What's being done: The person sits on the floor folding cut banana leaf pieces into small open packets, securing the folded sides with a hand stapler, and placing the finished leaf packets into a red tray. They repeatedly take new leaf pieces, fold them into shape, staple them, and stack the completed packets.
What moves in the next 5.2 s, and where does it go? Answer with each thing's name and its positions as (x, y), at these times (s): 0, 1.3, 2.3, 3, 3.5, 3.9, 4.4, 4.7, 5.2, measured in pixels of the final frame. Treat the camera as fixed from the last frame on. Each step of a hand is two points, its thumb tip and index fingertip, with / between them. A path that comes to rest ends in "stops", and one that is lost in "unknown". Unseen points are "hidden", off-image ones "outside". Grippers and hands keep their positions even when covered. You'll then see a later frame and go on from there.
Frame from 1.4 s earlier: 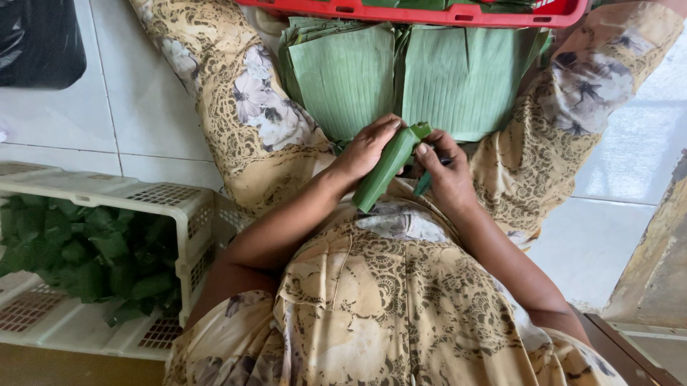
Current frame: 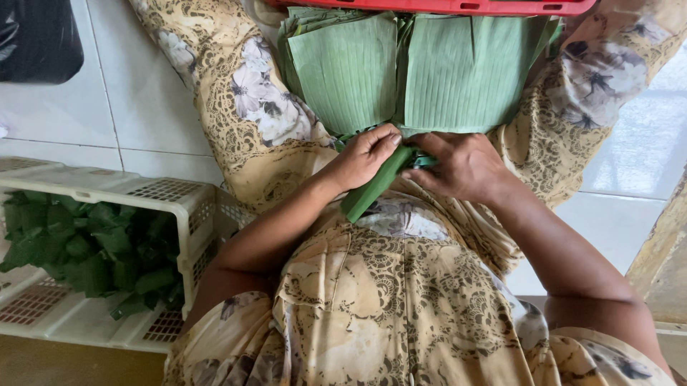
teal hand stapler: (423, 162) (451, 157) (440, 177) (440, 172) (434, 170) (417, 163) (414, 164) (409, 156) (485, 119)
rolled banana leaf packet: (378, 183) (406, 178) (403, 191) (402, 191) (394, 170) (384, 171) (380, 177) (376, 175) (369, 125)
left hand: (399, 138)/(401, 146) (413, 160)/(411, 151) (406, 175)/(394, 152) (409, 165)/(401, 162) (399, 130)/(408, 141) (396, 133)/(395, 139) (400, 140)/(397, 140) (397, 138)/(394, 138) (369, 102)/(383, 80)
right hand: (410, 172)/(414, 135) (426, 162)/(433, 145) (417, 171)/(420, 165) (417, 165)/(421, 161) (432, 141)/(427, 147) (406, 170)/(413, 137) (396, 174)/(412, 140) (393, 164)/(408, 135) (496, 100)/(479, 94)

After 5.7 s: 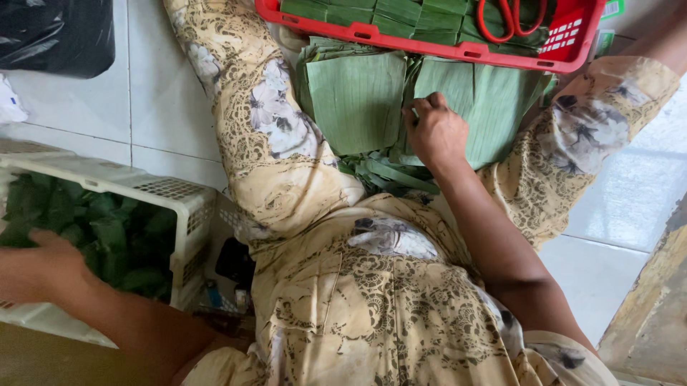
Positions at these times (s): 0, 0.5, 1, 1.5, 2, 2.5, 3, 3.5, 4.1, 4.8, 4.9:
teal hand stapler: (414, 113) (412, 101) (405, 118) (420, 121) (428, 126) (415, 137) (455, 103) outside outside hidden hidden
narrow banana leaf strip: hidden hidden hidden (392, 108) (395, 115) (393, 124) (393, 122) (401, 141) (403, 141) (402, 136) (400, 132)
left hand: (32, 231)/(1, 234) (287, 112)/(276, 91) (379, 101)/(375, 90) (390, 105)/(386, 109) (378, 96)/(391, 76) (392, 102)/(407, 97) (397, 98)/(409, 99) (413, 113)/(423, 116) (414, 116)/(425, 122) (412, 113)/(423, 115) (409, 107)/(419, 110)
right hand: (405, 112)/(414, 113) (403, 99)/(407, 97) (401, 112)/(401, 103) (395, 116)/(398, 107) (403, 124)/(402, 111) (393, 128)/(391, 122) (439, 84)/(438, 78) outside outside outside outside

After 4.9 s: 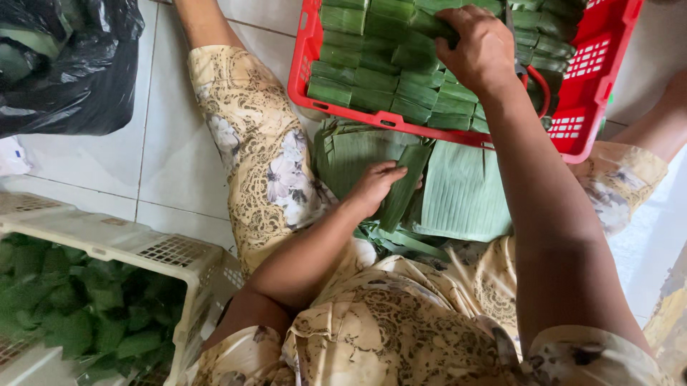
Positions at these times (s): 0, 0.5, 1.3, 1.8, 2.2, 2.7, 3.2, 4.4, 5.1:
teal hand stapler: hidden hidden hidden hidden hidden (465, 209) (465, 217) (448, 227) (424, 230)
narrow banana leaf strip: (404, 188) (405, 193) (414, 187) (407, 207) (405, 214) (462, 170) (458, 177) hidden hidden
small folded leaf parcel: (435, 28) (402, 179) hidden hidden hidden hidden hidden hidden hidden
wide banana leaf sheet: (462, 193) (462, 193) (462, 193) (462, 193) (462, 193) (453, 178) (450, 184) (430, 210) (434, 213)
left hand: (412, 165)/(422, 167) (390, 150)/(401, 162) (411, 186)/(416, 184) (407, 212)/(412, 203) (410, 223)/(400, 214) (415, 159)/(419, 158) (420, 158)/(409, 161) (403, 211)/(405, 193) (410, 216)/(399, 165)
right hand: (429, 34)/(429, 5) (421, 192)/(416, 176) (416, 222)/(423, 212) (414, 219)/(420, 200) (413, 227)/(414, 210) (465, 169)/(465, 167) (464, 178)/(468, 170) (444, 214)/(444, 203) (400, 228)/(420, 199)

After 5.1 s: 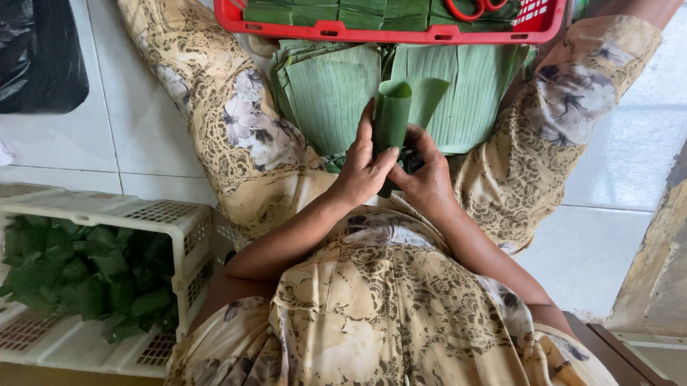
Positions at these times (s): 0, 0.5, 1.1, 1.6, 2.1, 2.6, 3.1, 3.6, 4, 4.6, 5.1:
teal hand stapler: (410, 161) (422, 175) (432, 188) (412, 191) (423, 153) (417, 187) (426, 172) (428, 171) (436, 161) (415, 185) (406, 189)
wide banana leaf sheet: (397, 127) (388, 154) (390, 166) (379, 160) (389, 182) (386, 196) (389, 197) (389, 200) (390, 189) (363, 201) (362, 208)
left hand: (394, 148)/(374, 97) (390, 158)/(385, 140) (392, 164)/(390, 139) (385, 158)/(382, 133) (393, 144)/(389, 129) (384, 160)/(386, 153) (379, 159)/(384, 147) (393, 167)/(389, 165) (382, 144)/(398, 150) (385, 159)/(383, 163) (391, 169)/(386, 168)
right hand: (385, 163)/(401, 130) (402, 162)/(406, 153) (418, 148)/(413, 148) (408, 179)/(410, 169) (397, 149)/(400, 135) (414, 158)/(409, 152) (401, 166)/(400, 158) (406, 165)/(410, 158) (417, 148)/(420, 151) (395, 203)/(410, 156) (395, 204)/(403, 168)

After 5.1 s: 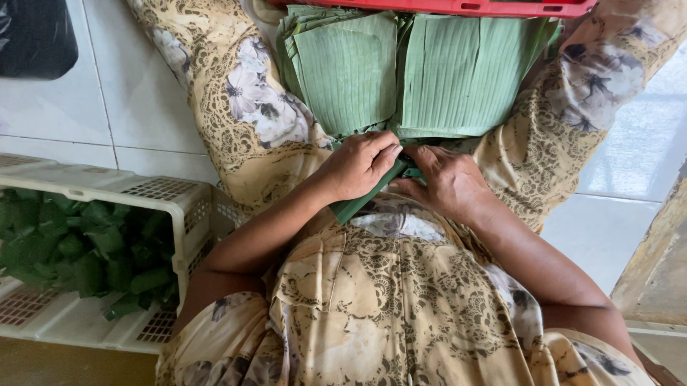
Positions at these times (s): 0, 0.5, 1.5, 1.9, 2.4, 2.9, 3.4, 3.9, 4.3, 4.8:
teal hand stapler: (412, 172) (424, 155) (451, 161) (437, 164) (425, 174) (429, 168) (414, 180) (403, 168) (399, 164) (414, 158)
wide banana leaf sheet: (368, 190) (368, 180) (404, 176) (395, 188) (392, 192) (394, 190) (384, 169) (374, 180) (369, 184) (372, 170)
left hand: (399, 150)/(392, 150) (383, 132)/(386, 146) (412, 158)/(406, 154) (394, 162)/(401, 155) (396, 162)/(390, 146) (399, 167)/(393, 157) (386, 131)/(393, 137) (393, 147)/(387, 143) (395, 153)/(388, 149) (389, 135)/(387, 140)
right hand: (400, 186)/(410, 150) (423, 147)/(422, 113) (426, 161)/(431, 149) (417, 158)/(417, 152) (404, 169)/(410, 159) (409, 162)/(414, 150) (407, 160)/(404, 143) (389, 182)/(397, 140) (391, 177)/(406, 153) (400, 165)/(402, 130)

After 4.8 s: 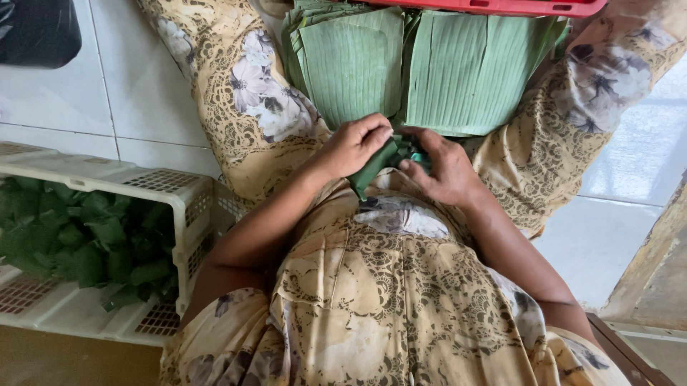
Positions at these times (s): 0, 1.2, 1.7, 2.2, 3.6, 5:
teal hand stapler: (416, 157) (414, 70) (510, 80) (523, 103) (431, 127) hidden
wide banana leaf sheet: (352, 64) (364, 65) (416, 68) (443, 74) stops
narrow banana leaf strip: hidden hidden hidden hidden (402, 85) (380, 89)
left hand: (392, 132)/(390, 137) (369, 69)/(366, 49) (375, 57)/(366, 27) (381, 86)/(376, 46) (373, 79)/(377, 48) (380, 58)/(392, 64)
right hand: (402, 163)/(405, 128) (409, 62)/(413, 60) (488, 70)/(489, 65) (500, 91)/(502, 88) (419, 96)/(424, 90) unknown

